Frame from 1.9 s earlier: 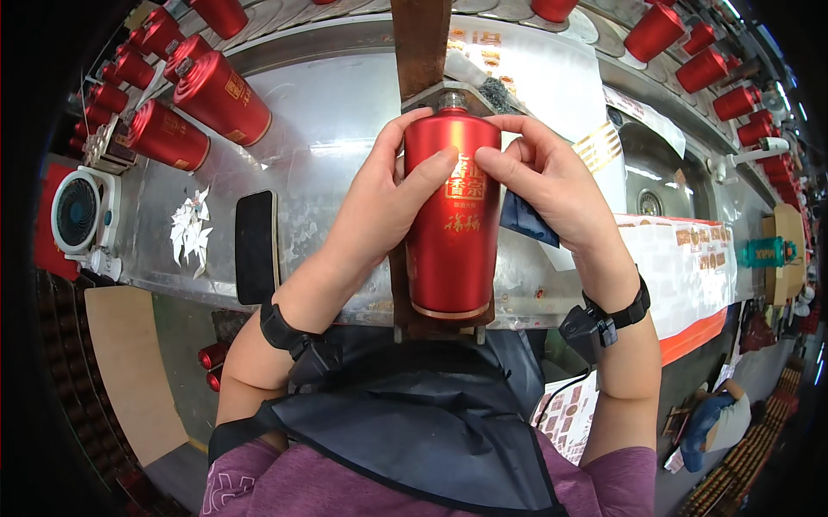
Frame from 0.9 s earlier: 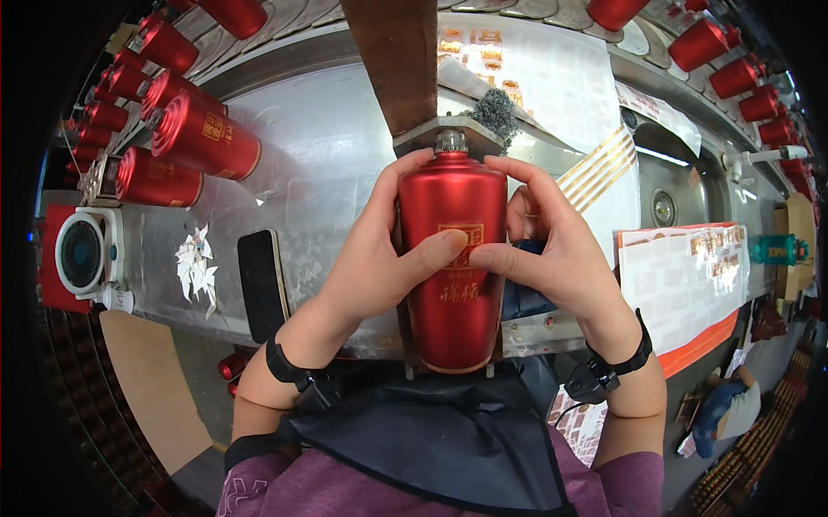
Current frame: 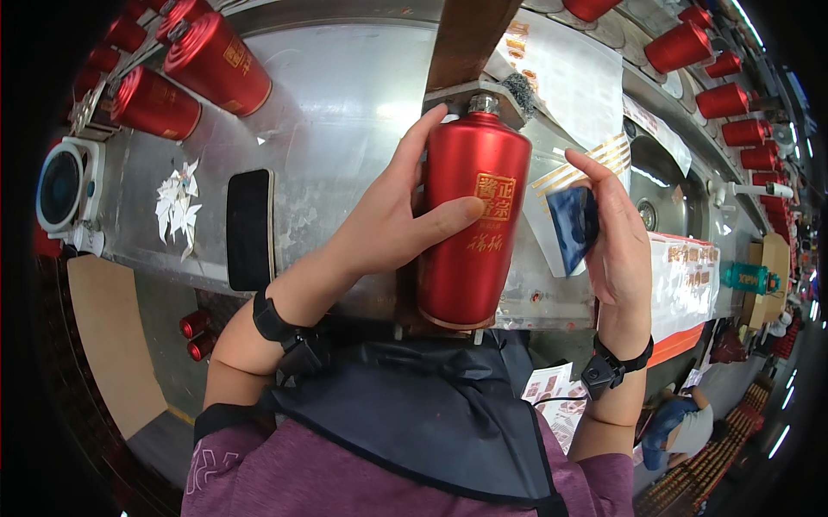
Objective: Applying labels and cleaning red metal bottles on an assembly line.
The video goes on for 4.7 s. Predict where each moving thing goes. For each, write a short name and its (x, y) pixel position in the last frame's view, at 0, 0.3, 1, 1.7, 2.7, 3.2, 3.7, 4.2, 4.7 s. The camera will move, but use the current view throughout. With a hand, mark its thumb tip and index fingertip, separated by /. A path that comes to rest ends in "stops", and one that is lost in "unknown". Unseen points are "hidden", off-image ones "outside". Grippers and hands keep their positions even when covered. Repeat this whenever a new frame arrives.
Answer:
red metal bottle: (471, 217) (475, 216) (453, 216) (453, 207) (534, 182) (293, 270) (253, 366) (271, 338) (265, 341)
blue squeegee card: (572, 226) (519, 238) (541, 161) (466, 283) (525, 250) (715, 205) (663, 234) (594, 387) (569, 387)
left hand: (481, 206)/(438, 113) (464, 299)/(422, 128) (434, 336)/(417, 156) (432, 330)/(413, 155) (538, 114)/(533, 128) (145, 254)/(186, 218) (223, 367)/(227, 364) (253, 340)/(254, 339) (246, 334)/(247, 338)
right hand: (604, 176)/(572, 157) (522, 249)/(517, 213) (532, 176)/(528, 138) (475, 332)/(435, 325) (562, 207)/(541, 183) (710, 217)/(708, 177) (664, 241)/(668, 209) (583, 381)/(596, 377) (556, 387)/(572, 376)

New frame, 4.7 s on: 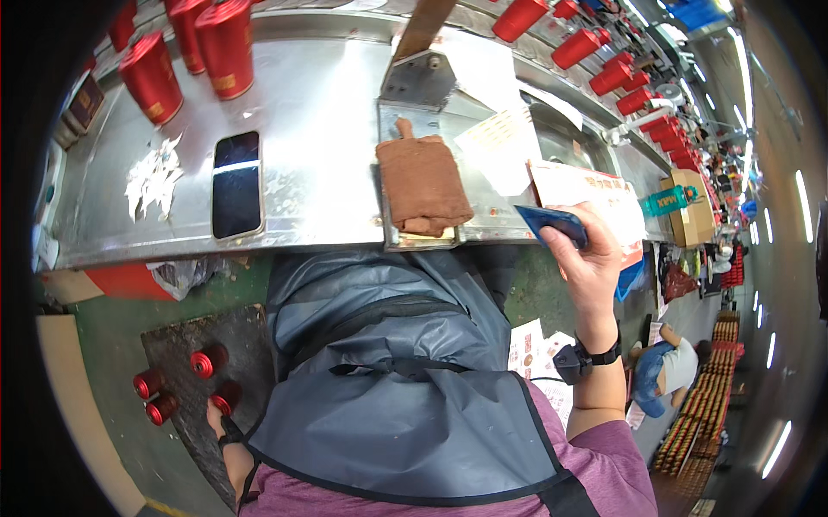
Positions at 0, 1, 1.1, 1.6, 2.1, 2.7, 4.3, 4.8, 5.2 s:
red metal bottle: (225, 397) (202, 366) hidden hidden hidden hidden hidden hidden hidden
blue squeegee card: (552, 226) (579, 262) (577, 261) (599, 304) (610, 328) (594, 310) (565, 285) (516, 272) (549, 339)
left hand: (204, 391)/(206, 398) (93, 324)/(86, 315) (78, 310)/(69, 300) (100, 185)/(93, 158) (169, 204)/(173, 182) (189, 240)/(193, 218) (150, 280)/(154, 260) (125, 284)/(128, 259) unknown
right hand: (542, 234)/(550, 215) (574, 263)/(576, 252) (573, 265)/(576, 254) (599, 306)/(599, 294) (612, 331)/(610, 317) (597, 311)/(594, 299) (568, 286)/(567, 266) (521, 271)/(517, 246) (563, 334)/(559, 321)

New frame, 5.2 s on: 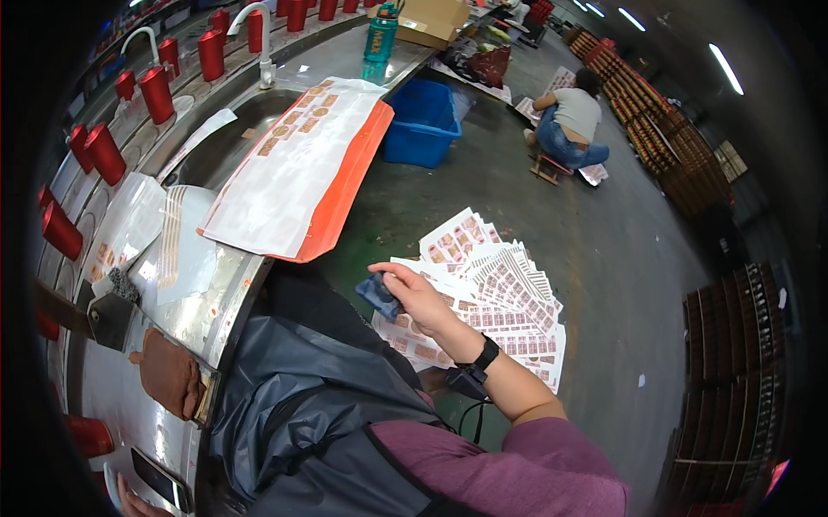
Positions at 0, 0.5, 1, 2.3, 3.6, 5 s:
blue squeegee card: (379, 295) (364, 297) (366, 281) (376, 283) (314, 282) hidden
right hand: (383, 278)/(369, 272) (368, 276)/(353, 268) (371, 260)/(353, 252) (382, 263)/(367, 252) (317, 259)/(300, 255) (62, 168)/(69, 145)

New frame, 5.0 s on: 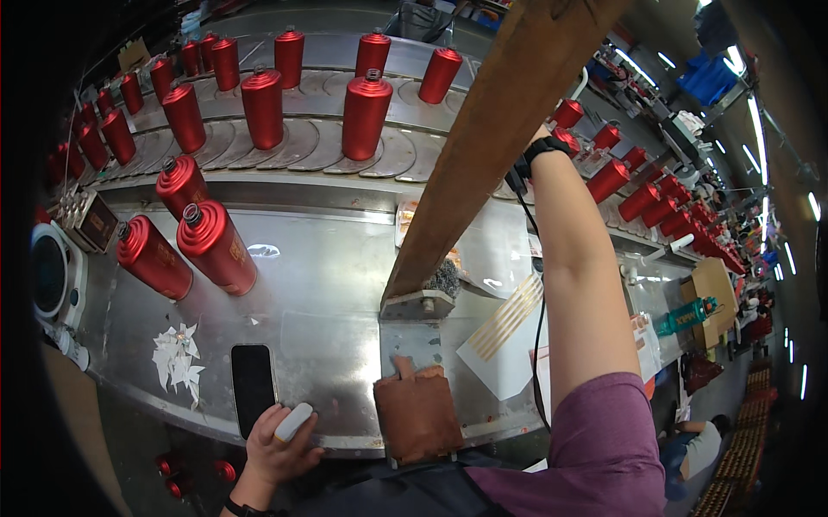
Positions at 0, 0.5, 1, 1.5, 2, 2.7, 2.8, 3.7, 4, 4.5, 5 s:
blue squeegee card: hidden (564, 187) (545, 362) (533, 293) (486, 266) (550, 283) (549, 282) (573, 294) (582, 299) (536, 382) (496, 369)
red metal bottle: hidden (524, 169) (475, 415) (435, 386) (426, 389) (430, 392) (429, 393) (432, 386) (431, 377) stops
gold lettering decal: hidden hidden hidden hidden (460, 260) (515, 271) (515, 270) (580, 299) (560, 281) (466, 387) (446, 362)
left hand: (321, 449)/(312, 421) (315, 440)/(308, 411) (500, 416)/(473, 339) (446, 366)/(427, 332) (438, 374)/(412, 334) (440, 377)/(413, 329) (439, 377)/(412, 328) (449, 370)/(403, 320) (454, 358)/(398, 310) (414, 339)/(386, 306) (451, 383)/(396, 306)
right hand: (487, 100)/(505, 92) (545, 140)/(559, 140) (477, 331)/(488, 336) (497, 264)/(494, 278) (457, 256)/(479, 247) (531, 264)/(544, 271) (531, 263)/(541, 271) (585, 311)/(591, 307) (569, 275)/(571, 271) (489, 366)/(485, 363) (452, 337)/(449, 322)

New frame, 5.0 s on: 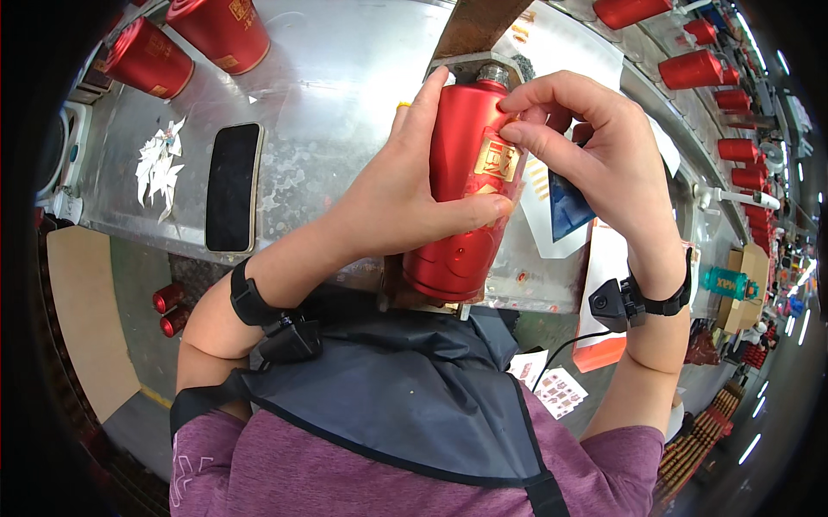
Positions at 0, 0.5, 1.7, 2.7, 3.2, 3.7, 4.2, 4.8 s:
blue squeegee card: (568, 204) (558, 194) (556, 193) (557, 191) (562, 187) (524, 261) (532, 240) (568, 162)
gold lettering decal: (495, 171) (489, 165) (490, 163) (489, 161) (478, 162) (468, 160) (461, 158) (481, 161)
right hand: (518, 131)/(516, 111) (509, 122)/(508, 95) (509, 117)/(505, 96) (509, 115)/(504, 94) (534, 97)/(533, 70) (506, 189)/(501, 132) (541, 165)/(502, 150) (576, 158)/(571, 122)

